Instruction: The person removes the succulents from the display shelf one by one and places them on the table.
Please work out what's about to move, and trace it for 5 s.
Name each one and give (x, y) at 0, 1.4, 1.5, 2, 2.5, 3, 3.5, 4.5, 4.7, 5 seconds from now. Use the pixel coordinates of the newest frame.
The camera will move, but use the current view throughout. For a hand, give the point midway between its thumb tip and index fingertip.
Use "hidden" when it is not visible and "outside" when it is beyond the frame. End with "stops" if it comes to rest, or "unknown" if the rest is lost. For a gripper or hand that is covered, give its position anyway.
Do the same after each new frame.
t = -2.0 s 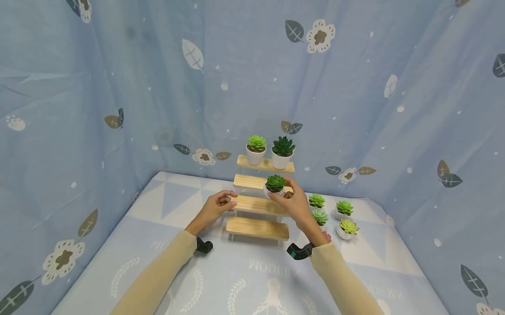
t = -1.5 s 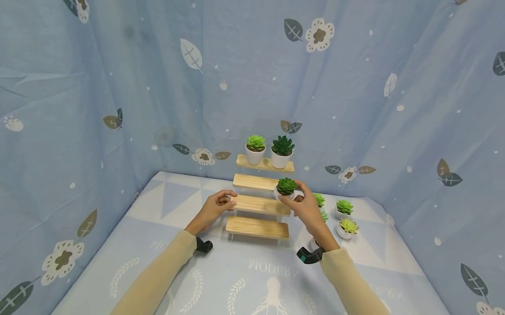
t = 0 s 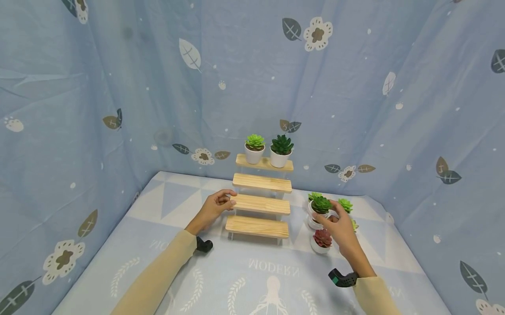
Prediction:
small green succulent in white pot: (320, 208) (345, 230) (346, 232) (350, 242) (352, 247) stops
right hand: (318, 206) (345, 230) (346, 231) (351, 241) (352, 246) (352, 247) (355, 241) (340, 205) (335, 201) (327, 194)

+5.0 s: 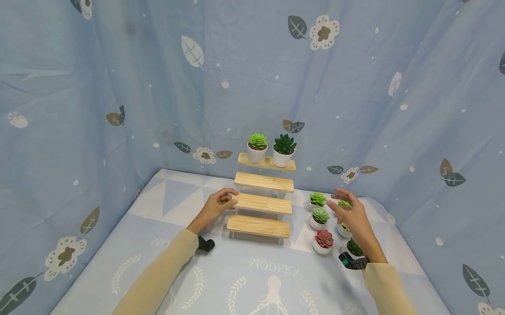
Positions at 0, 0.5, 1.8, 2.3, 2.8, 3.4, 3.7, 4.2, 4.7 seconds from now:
large dark green succulent in white pot: (283, 151) (283, 151) (283, 151) (284, 151) (284, 152) (286, 152) (290, 154) (292, 157) (299, 164)
right hand: (330, 194) (310, 182) (287, 154) (285, 150) (285, 150) (285, 152) (288, 153) (291, 158) (298, 165)

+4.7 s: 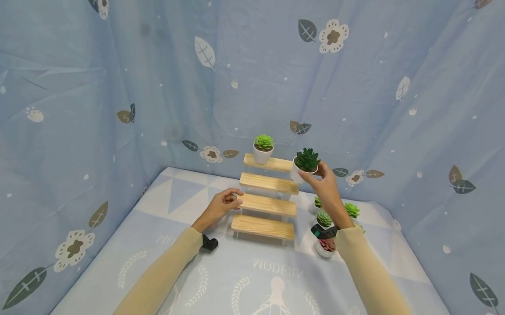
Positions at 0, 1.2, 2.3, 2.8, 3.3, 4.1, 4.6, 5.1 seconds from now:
large dark green succulent in white pot: (305, 165) (323, 197) (341, 231) (345, 246) (343, 260) (338, 270) stops
right hand: (304, 166) (322, 196) (346, 230) (348, 246) (346, 259) (338, 269) stops

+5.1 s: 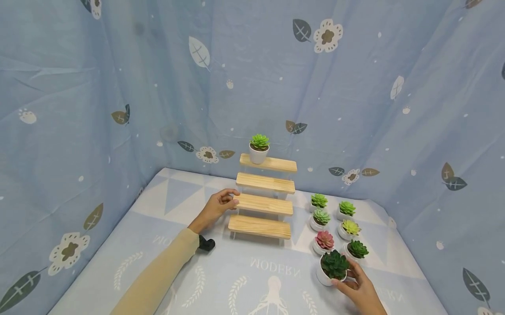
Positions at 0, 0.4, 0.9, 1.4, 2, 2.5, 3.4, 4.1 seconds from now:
right hand: (335, 265) (348, 248) (345, 216) (326, 193) (304, 176) (286, 166) (267, 152) (260, 147)

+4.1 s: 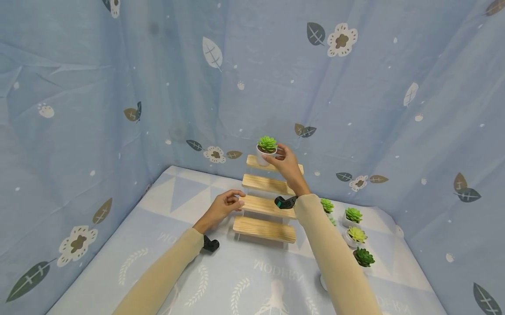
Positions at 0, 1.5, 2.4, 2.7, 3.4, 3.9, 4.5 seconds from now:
large light green succulent in white pot: (267, 151) (270, 151) (282, 152) (288, 155) (298, 163) (305, 172) (315, 184)
right hand: (269, 149) (268, 149) (281, 151) (285, 154) (295, 163) (303, 171) (314, 183)

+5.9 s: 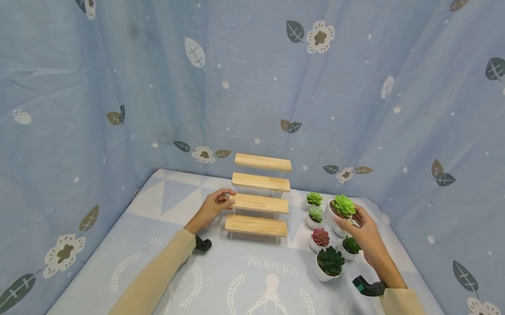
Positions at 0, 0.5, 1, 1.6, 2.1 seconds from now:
large light green succulent in white pot: (340, 212) (351, 227) (362, 242) (367, 254) hidden
right hand: (340, 210) (351, 225) (362, 240) (368, 251) unknown

